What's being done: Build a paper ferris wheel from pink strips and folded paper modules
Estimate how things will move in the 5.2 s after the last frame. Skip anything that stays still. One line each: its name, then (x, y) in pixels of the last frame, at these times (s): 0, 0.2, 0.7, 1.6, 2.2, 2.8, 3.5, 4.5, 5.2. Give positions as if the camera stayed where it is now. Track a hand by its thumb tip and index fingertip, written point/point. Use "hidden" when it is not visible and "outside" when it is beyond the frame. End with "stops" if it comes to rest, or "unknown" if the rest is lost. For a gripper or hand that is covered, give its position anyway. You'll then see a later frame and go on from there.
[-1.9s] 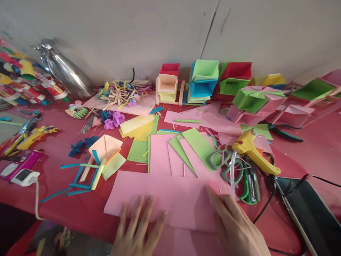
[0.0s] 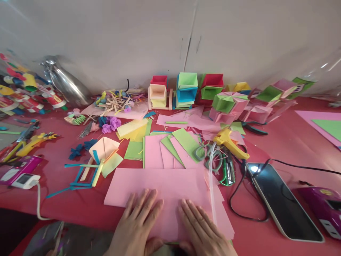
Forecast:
pink paper sheet: (158, 187) (160, 189) (159, 201) (146, 203) (147, 201) (144, 201) (147, 203) (153, 206) (151, 207)
green utility knife: (229, 169) (229, 169) (229, 169) (227, 181) (253, 201) (191, 211) (237, 244) outside outside
left hand: (160, 238)/(163, 202) (146, 238)/(145, 200) (111, 240)/(110, 217) (173, 229)/(171, 190) (172, 224)/(171, 191) (172, 222)/(172, 190) (166, 224)/(168, 198) (180, 235)/(191, 207) (176, 231)/(188, 207)
right hand: (180, 240)/(178, 209) (198, 238)/(192, 212) (203, 240)/(193, 217) (225, 172)/(230, 164) (252, 212)/(242, 193) (200, 254)/(200, 221) outside/(237, 244) outside outside

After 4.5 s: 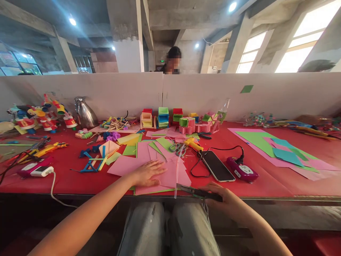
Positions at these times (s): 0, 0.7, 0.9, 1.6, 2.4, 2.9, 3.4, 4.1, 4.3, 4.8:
pink paper sheet: (144, 171) (143, 172) (143, 173) (143, 171) (142, 171) (142, 171) (151, 174) stops
green utility knife: (199, 193) (195, 193) (197, 196) (191, 200) (186, 209) (175, 203) (190, 198) (187, 196) (179, 196) (165, 196)
left hand: (161, 184)/(168, 170) (159, 183)/(166, 171) (159, 183)/(165, 171) (159, 182)/(165, 171) (158, 182)/(164, 170) (158, 180)/(164, 170) (162, 175)/(171, 165) unknown
right hand: (206, 198)/(198, 188) (199, 199)/(191, 188) (202, 203)/(194, 193) (195, 207)/(189, 195) (189, 216)/(185, 204) (179, 210)/(175, 198) (193, 203)/(187, 192) (189, 201)/(183, 190) (182, 201)/(175, 191) (169, 201)/(163, 190)

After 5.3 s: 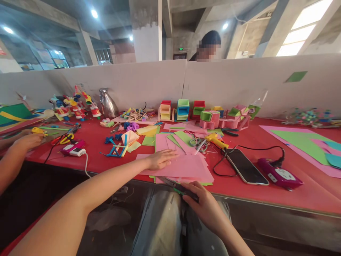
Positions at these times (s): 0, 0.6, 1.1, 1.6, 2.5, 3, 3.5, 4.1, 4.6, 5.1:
pink paper sheet: (170, 166) (167, 164) (168, 165) (168, 164) (168, 163) (179, 123) (179, 132) (179, 125) (148, 115) (140, 113)
green utility knife: (180, 188) (176, 187) (166, 185) (153, 185) (207, 146) (229, 166) stops
yellow hot glue gun: (216, 141) (216, 141) (216, 141) (216, 141) (216, 141) (216, 141) (216, 141) (216, 141) (216, 139) (214, 131)
left hand: (170, 163)/(178, 156) (160, 165)/(167, 159) (160, 165)/(167, 159) (160, 165)/(168, 159) (157, 168)/(159, 155) (162, 123)/(162, 121) (164, 128)/(163, 127) (165, 125)/(162, 122) (155, 120)/(154, 120) (147, 117)/(145, 117)
right hand: (186, 194)/(179, 183) (178, 192)/(173, 182) (169, 191)/(163, 182) (155, 191)/(150, 181) (190, 153)/(188, 148) (193, 127)/(195, 129) (197, 131)/(196, 136) (193, 129)/(188, 135) (216, 142)/(219, 140) (226, 132)/(220, 131)

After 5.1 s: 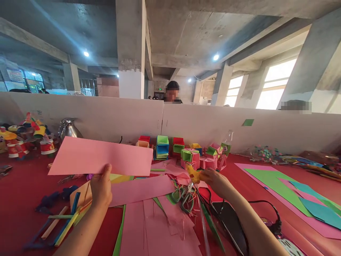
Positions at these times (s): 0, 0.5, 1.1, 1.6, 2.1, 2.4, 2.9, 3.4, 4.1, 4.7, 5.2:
pink paper sheet: (102, 158) (134, 171) (142, 181) (146, 218) (148, 220) (148, 221) (147, 222) (148, 218) (150, 219) (151, 220) (164, 216)
yellow hot glue gun: (194, 174) (186, 173) (183, 184) (186, 180) stops
left hand: (111, 164)/(110, 161) (133, 175)/(132, 169) (140, 184)/(141, 180) outside/(147, 244) (154, 240)/(151, 240) (151, 239)/(146, 244) (149, 233)/(151, 235) (155, 238)/(159, 242) (153, 239)/(155, 243) (154, 239)/(155, 239) (146, 239)/(142, 241)
right hand: (207, 179)/(200, 177) (194, 175)/(191, 175) (177, 188)/(174, 175) (172, 231)/(166, 229) (172, 243)/(174, 246) (170, 235)/(175, 246) (173, 239)/(176, 243) (178, 240)/(173, 246) (183, 245)/outside (174, 240)/(167, 242) (189, 223)/(185, 235)

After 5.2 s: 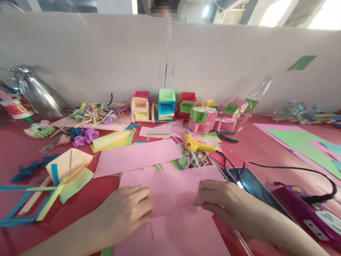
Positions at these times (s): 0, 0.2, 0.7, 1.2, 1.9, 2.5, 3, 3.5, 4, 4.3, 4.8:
left hand: (149, 212)/(145, 215) (150, 210)/(145, 218) (146, 210)/(142, 217) (142, 212)/(138, 218) (130, 208)/(129, 214) (122, 208)/(118, 212) (144, 219)/(150, 219) (131, 215)/(131, 220) (154, 222)/(148, 210) (152, 209)/(148, 211) (154, 217)/(144, 211)
right hand: (205, 199)/(199, 212) (195, 211)/(192, 215) (169, 216)/(175, 214) (168, 208)/(173, 210) (166, 213)/(173, 211) (167, 204)/(173, 208) (168, 202)/(175, 208) (169, 200)/(173, 207) (169, 199)/(170, 209) (172, 201)/(168, 210) (181, 210)/(178, 218)

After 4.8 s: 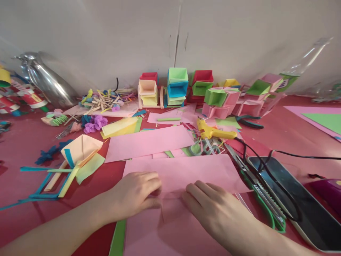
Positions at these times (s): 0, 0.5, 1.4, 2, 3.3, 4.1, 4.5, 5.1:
pink paper sheet: (182, 176) (167, 180) (162, 179) (160, 178) (156, 178) (161, 179) stops
left hand: (165, 203)/(155, 197) (146, 195)/(142, 203) (157, 196)/(151, 200) (152, 193)/(152, 197) (150, 197)/(174, 194) (157, 199)/(174, 193) (133, 209)/(147, 195) (114, 193)/(119, 186)
right hand: (194, 199)/(190, 207) (190, 199)/(191, 208) (207, 191)/(201, 201) (217, 187)/(205, 192) (215, 187)/(208, 190) (231, 224)/(197, 200) (227, 219)/(202, 198) (222, 217)/(198, 196)

